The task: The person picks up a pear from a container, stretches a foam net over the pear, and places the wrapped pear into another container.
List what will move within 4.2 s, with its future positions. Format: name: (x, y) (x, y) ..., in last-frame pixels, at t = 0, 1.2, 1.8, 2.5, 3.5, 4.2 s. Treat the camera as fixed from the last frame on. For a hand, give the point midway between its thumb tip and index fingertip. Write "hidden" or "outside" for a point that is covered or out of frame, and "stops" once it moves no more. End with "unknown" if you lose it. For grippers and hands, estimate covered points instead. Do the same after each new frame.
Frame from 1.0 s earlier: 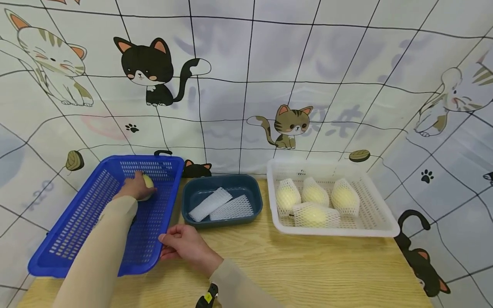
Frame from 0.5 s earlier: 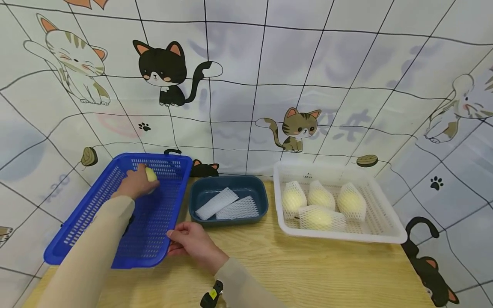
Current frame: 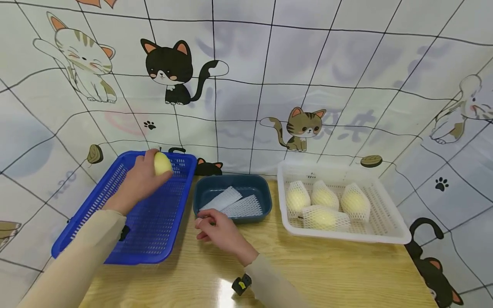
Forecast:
yellow pear: (160, 165) (237, 249) (239, 257) (238, 260) stops
white foam net: (222, 201) (222, 201) (222, 201) (222, 201) (227, 198) (229, 192)
left hand: (168, 161) (243, 238) (246, 249) (243, 249) (229, 203) (225, 194)
right hand: (200, 218) (258, 241) (262, 245) (261, 243) (266, 216) (268, 219)

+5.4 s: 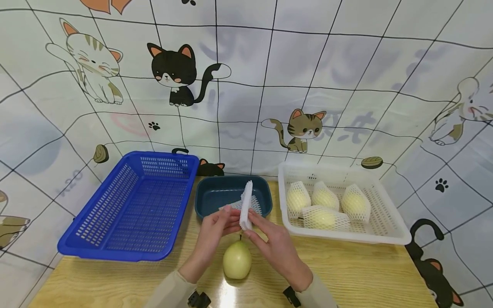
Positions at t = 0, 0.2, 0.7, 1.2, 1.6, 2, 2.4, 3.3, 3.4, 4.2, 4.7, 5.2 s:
white foam net: (246, 205) (248, 204) (244, 210) (247, 219) (246, 216) (247, 215) (244, 218) (240, 229) (240, 229) (240, 227) (242, 223) (244, 223)
left hand: (239, 209) (243, 214) (244, 222) (242, 223) (238, 226) (243, 223) (242, 221) (236, 216) (235, 215) (231, 225) (235, 238) (238, 236)
right hand: (249, 223) (252, 222) (254, 219) (261, 219) (245, 230) (250, 223) (257, 216) (256, 220) (256, 220) (254, 230) (252, 238) (251, 236)

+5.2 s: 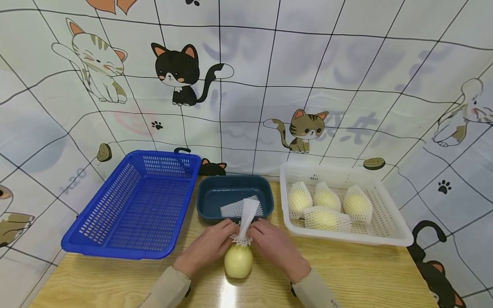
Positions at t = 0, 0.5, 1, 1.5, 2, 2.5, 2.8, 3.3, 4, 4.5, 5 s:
yellow pear: (238, 261) (238, 261) (238, 261) (240, 270) (239, 268) (242, 257) (243, 249) (242, 245) (244, 256) (244, 256) (248, 261)
white foam net: (246, 222) (246, 220) (243, 228) (246, 233) (249, 234) (249, 225) (248, 218) (248, 219) (248, 237) (246, 241) (246, 243)
left hand: (239, 236) (236, 234) (235, 245) (240, 271) (243, 265) (245, 258) (248, 250) (247, 247) (248, 259) (244, 258) (239, 258)
right hand: (253, 236) (253, 235) (255, 244) (255, 252) (255, 255) (258, 250) (261, 240) (258, 246) (260, 261) (250, 261) (248, 259)

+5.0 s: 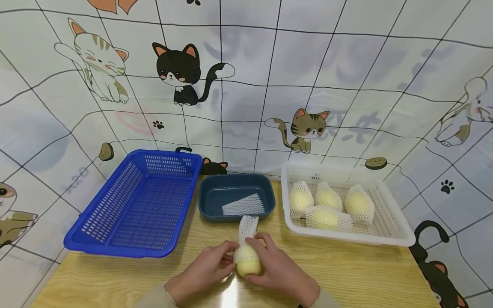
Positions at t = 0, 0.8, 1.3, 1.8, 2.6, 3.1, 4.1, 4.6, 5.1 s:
left hand: (240, 257) (235, 257) (234, 262) (237, 256) (242, 262) (244, 248) (246, 248) (248, 260) (253, 257)
right hand: (249, 259) (249, 260) (252, 257) (251, 257) (253, 253) (251, 255) (256, 258) (260, 255) (261, 262)

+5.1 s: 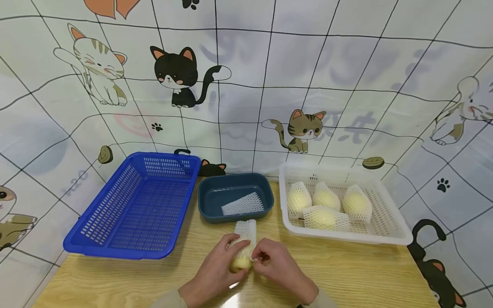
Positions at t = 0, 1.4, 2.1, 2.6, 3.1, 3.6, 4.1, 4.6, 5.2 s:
yellow pear: (242, 255) (242, 229) (244, 231) (242, 227) (245, 226) (249, 226) (256, 223) stops
white foam net: (244, 240) (243, 220) (244, 223) (243, 221) (246, 222) (250, 222) (256, 221) stops
left hand: (251, 258) (233, 226) (247, 232) (243, 230) (248, 232) (251, 234) (248, 231) (247, 228) (254, 246)
right hand: (260, 262) (258, 230) (263, 231) (254, 250) (268, 215) (259, 217) (265, 216) stops

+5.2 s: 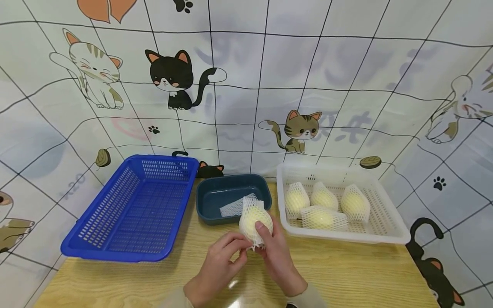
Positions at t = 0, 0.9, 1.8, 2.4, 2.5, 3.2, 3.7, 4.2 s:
yellow pear: (256, 224) (257, 223) (240, 223) (240, 221) (239, 222) (239, 223) (245, 227) (253, 230)
white foam net: (255, 222) (256, 222) (239, 222) (239, 221) (238, 221) (239, 223) (245, 227) (253, 231)
left hand: (251, 247) (236, 220) (236, 215) stops
right hand: (263, 216) (263, 217) (247, 233) (248, 241) (246, 245) (265, 221) (259, 217) (259, 222)

